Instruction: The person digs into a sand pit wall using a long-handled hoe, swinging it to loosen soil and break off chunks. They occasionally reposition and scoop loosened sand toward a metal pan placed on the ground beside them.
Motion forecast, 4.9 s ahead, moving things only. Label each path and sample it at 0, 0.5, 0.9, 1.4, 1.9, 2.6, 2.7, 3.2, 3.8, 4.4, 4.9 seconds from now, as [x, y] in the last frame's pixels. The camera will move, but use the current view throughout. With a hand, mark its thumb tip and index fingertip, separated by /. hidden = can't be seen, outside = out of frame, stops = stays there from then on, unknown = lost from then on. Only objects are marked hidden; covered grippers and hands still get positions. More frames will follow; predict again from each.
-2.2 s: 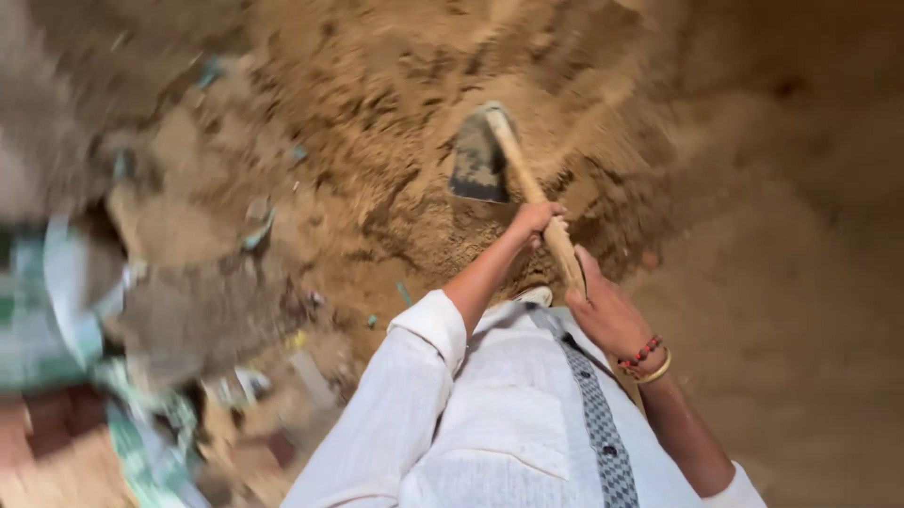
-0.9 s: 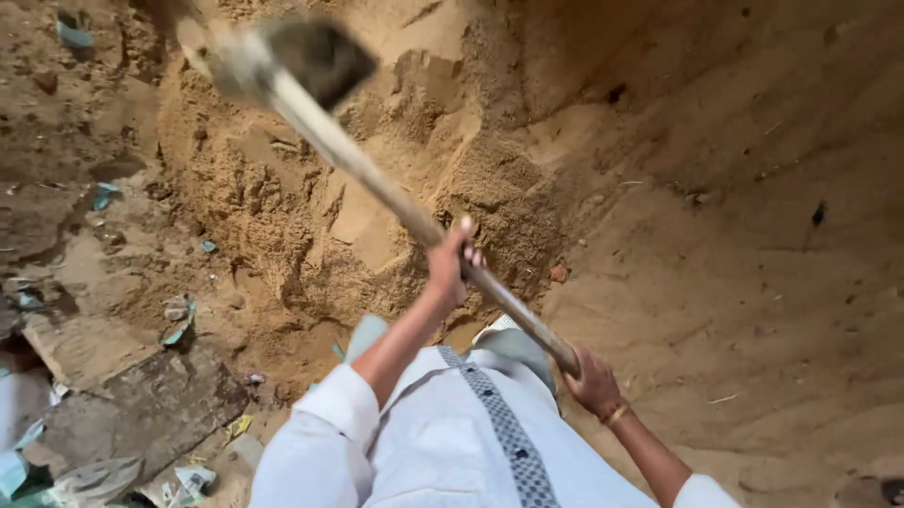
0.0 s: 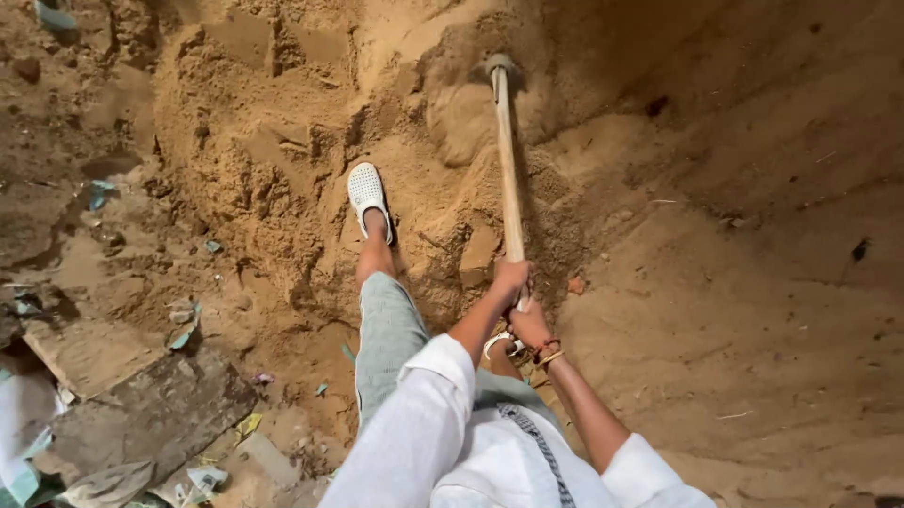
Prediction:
long wooden-handled hoe: [508, 176] [503, 258] [491, 265] [475, 84] [459, 113] [474, 209] [474, 207] [475, 235] [528, 36] [517, 208] [506, 214]
left hand: [532, 265]/[529, 268] [548, 320]/[543, 330] [521, 285]/[520, 293] [504, 84]/[498, 110] [497, 208]/[497, 217] [517, 253]/[513, 262] [503, 231]/[500, 240] [504, 267]/[502, 272] [560, 130]/[556, 136] [550, 305]/[549, 308] [523, 236]/[520, 242]
right hand: [511, 309]/[510, 304] [554, 423]/[557, 410] [561, 442]/[571, 426] [536, 270]/[546, 250] [477, 257]/[479, 242] [531, 353]/[538, 337] [531, 356]/[539, 343] [533, 416]/[551, 396] [542, 201]/[548, 190] [531, 357]/[534, 341] [530, 387]/[541, 376]

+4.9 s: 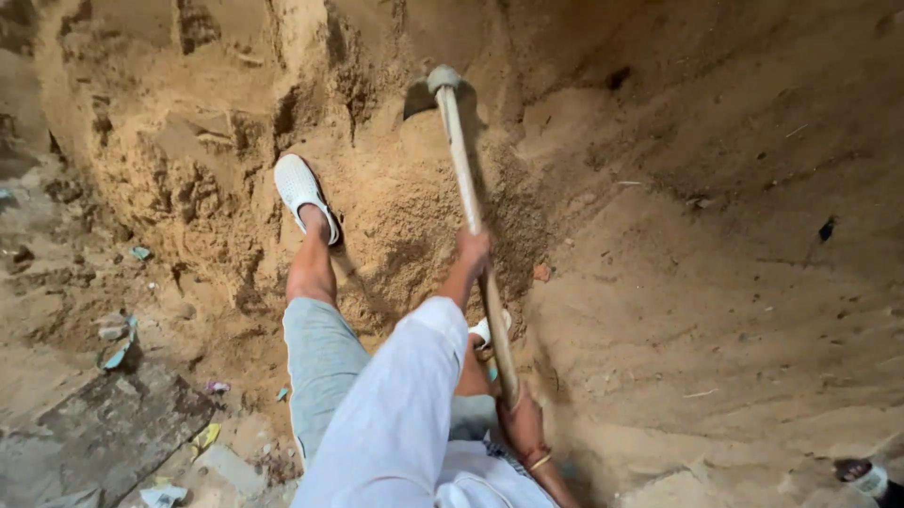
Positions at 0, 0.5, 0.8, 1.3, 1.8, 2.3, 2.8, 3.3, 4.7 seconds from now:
long wooden-handled hoe: [470, 209] [453, 228] [484, 241] [459, 320] [458, 318] [405, 328] [309, 351] [296, 356] [208, 354]
left hand: [491, 231]/[488, 237] [504, 268]/[504, 275] [528, 230]/[529, 237] [500, 290]/[504, 300] [521, 300]/[520, 303] [472, 282]/[472, 288] [402, 289]/[402, 300] [374, 290]/[371, 298] [296, 293]/[296, 302]
right hand: [502, 400]/[514, 387] [560, 436]/[577, 415] [657, 463]/[677, 411] [510, 464]/[522, 423] [531, 451]/[544, 413] [433, 489]/[440, 463] [309, 490]/[314, 472] [302, 461]/[309, 429] [150, 465]/[162, 459]

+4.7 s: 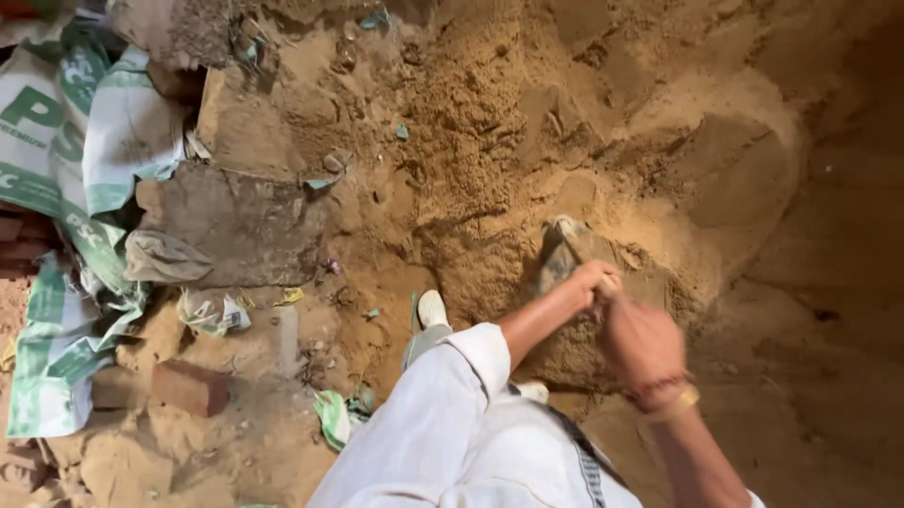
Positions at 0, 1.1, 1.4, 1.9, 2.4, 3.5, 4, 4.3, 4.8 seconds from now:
long wooden-handled hoe: [585, 262] [547, 230] [543, 210] [531, 198] [548, 210] [666, 328] [704, 339] [673, 331] [643, 331]
left hand: [618, 267]/[616, 273] [610, 278]/[612, 274] [601, 269]/[601, 272] [552, 262]/[549, 268] [551, 254]/[545, 257] [637, 350]/[632, 352] [683, 367]/[683, 371] [652, 363]/[648, 369] [640, 371]/[635, 374]
right hand: [612, 315]/[619, 317] [551, 288]/[572, 278] [538, 258]/[558, 246] [509, 243]/[530, 232] [530, 255]/[549, 244] [689, 494]/[713, 485] [722, 448]/[747, 437] [681, 430]/[684, 416] [653, 427]/[655, 414]

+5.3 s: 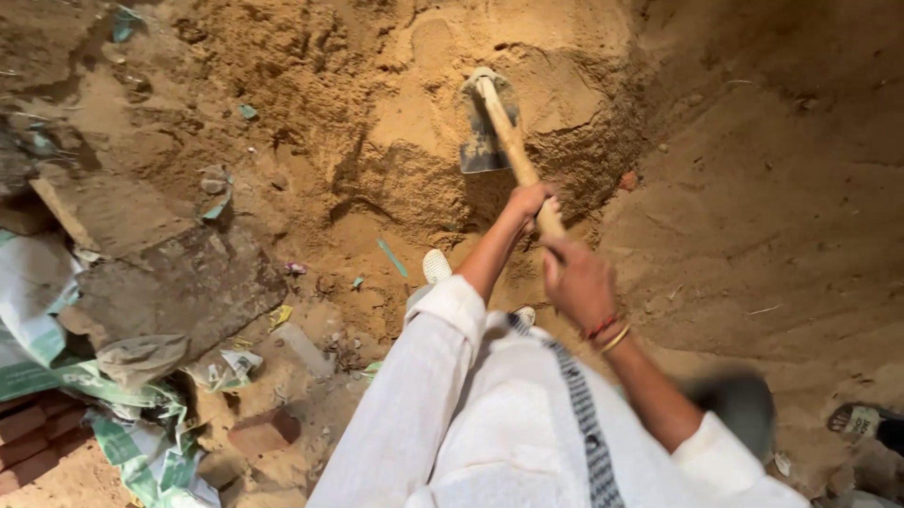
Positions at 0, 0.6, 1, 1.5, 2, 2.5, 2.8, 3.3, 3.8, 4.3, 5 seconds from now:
long wooden-handled hoe: [518, 161] [522, 205] [512, 219] [511, 261] [528, 312] [526, 306] [515, 287] [520, 290] [508, 282] [540, 294] [517, 302]
left hand: [556, 189]/[556, 193] [534, 226]/[525, 233] [536, 241]/[534, 251] [529, 296]/[525, 306] [540, 341]/[536, 342] [540, 334]/[541, 337] [538, 330]/[536, 334] [528, 302]/[525, 309] [530, 300]/[529, 305] [537, 299]/[535, 306] [524, 299]/[526, 305]
right hand: [547, 257]/[548, 242] [548, 367]/[567, 344] [550, 374]/[562, 361] [547, 392]/[554, 384] [549, 420]/[559, 412] [547, 404]/[549, 403] [546, 396]/[558, 378] [564, 400]/[575, 386] [581, 417]/[588, 399] [591, 407]/[599, 388] [627, 288]/[621, 298]

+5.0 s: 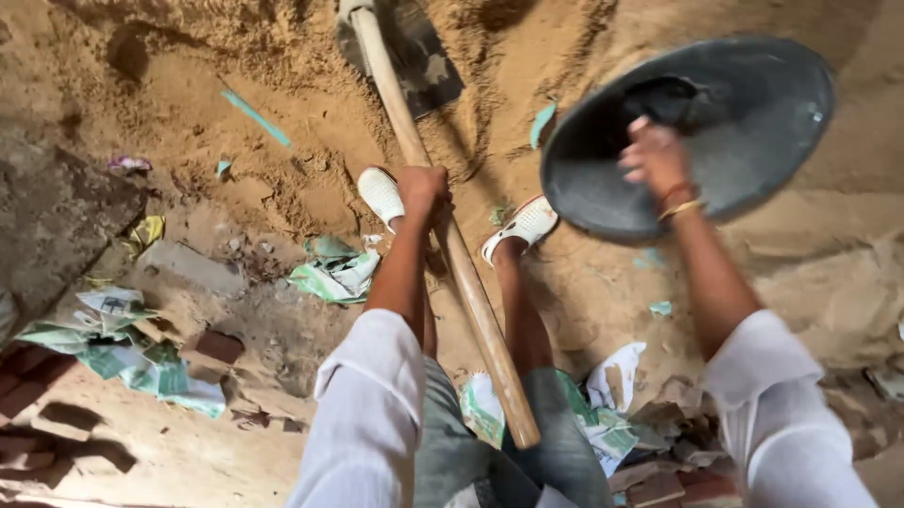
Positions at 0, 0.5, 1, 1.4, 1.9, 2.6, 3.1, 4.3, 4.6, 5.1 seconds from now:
long wooden-handled hoe: [424, 183] [417, 167] [423, 172] [434, 188] [425, 194] [425, 197] [435, 171] [355, 164] [407, 225] [393, 227]
dark round metal pan: [688, 137] [680, 153] [722, 313] [601, 297] [586, 295] [582, 308] [588, 300] stops
left hand: [438, 175]/[441, 186] [432, 162]/[435, 173] [435, 155]/[438, 167] [438, 153]/[440, 164] [430, 150]/[429, 156] [426, 145]/[426, 149] [434, 142]/[430, 146] [431, 227]/[432, 239] [467, 258]/[467, 263] [479, 298]/[477, 302]
right hand: [637, 121]/[628, 140] [661, 107]/[655, 129] [709, 390]/[709, 378] [558, 280]/[560, 286] [543, 259]/[551, 244] [586, 258]/[605, 239] [507, 393]/[512, 350] [434, 368]/[448, 343] [451, 411]/[475, 385] [419, 420]/[442, 378]

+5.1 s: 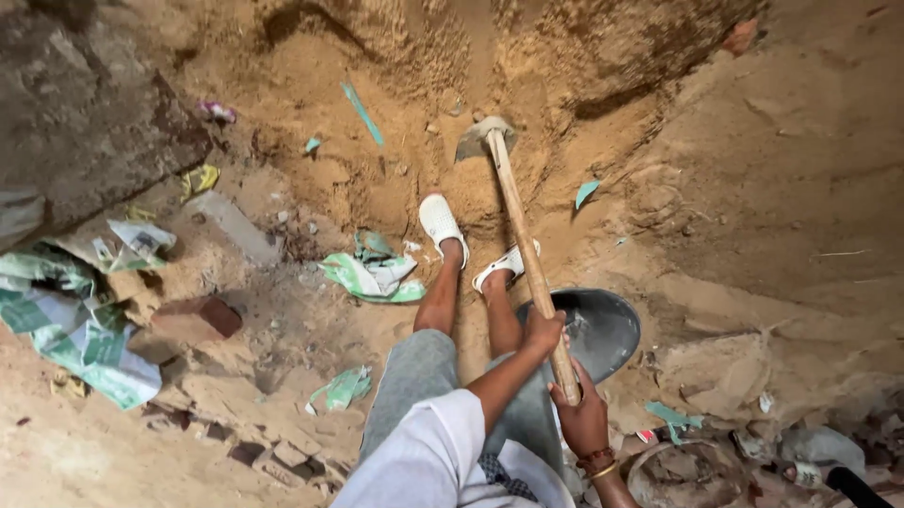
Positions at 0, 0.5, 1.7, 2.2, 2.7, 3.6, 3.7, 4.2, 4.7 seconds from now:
long wooden-handled hoe: [525, 243] [522, 245] [578, 363] [569, 385] [615, 215] [550, 247] [547, 244] [562, 329] [576, 416]
left hand: [564, 312]/[558, 315] [556, 315]/[538, 305] [583, 296]/[575, 311] [582, 351]/[578, 358] [619, 263]/[611, 269] [568, 288]/[564, 291] [560, 276]/[558, 278] [566, 284]/[563, 292] [593, 374]/[584, 386]
right hand: [553, 385]/[572, 356] [546, 385]/[567, 359] outside/[604, 507] unknown

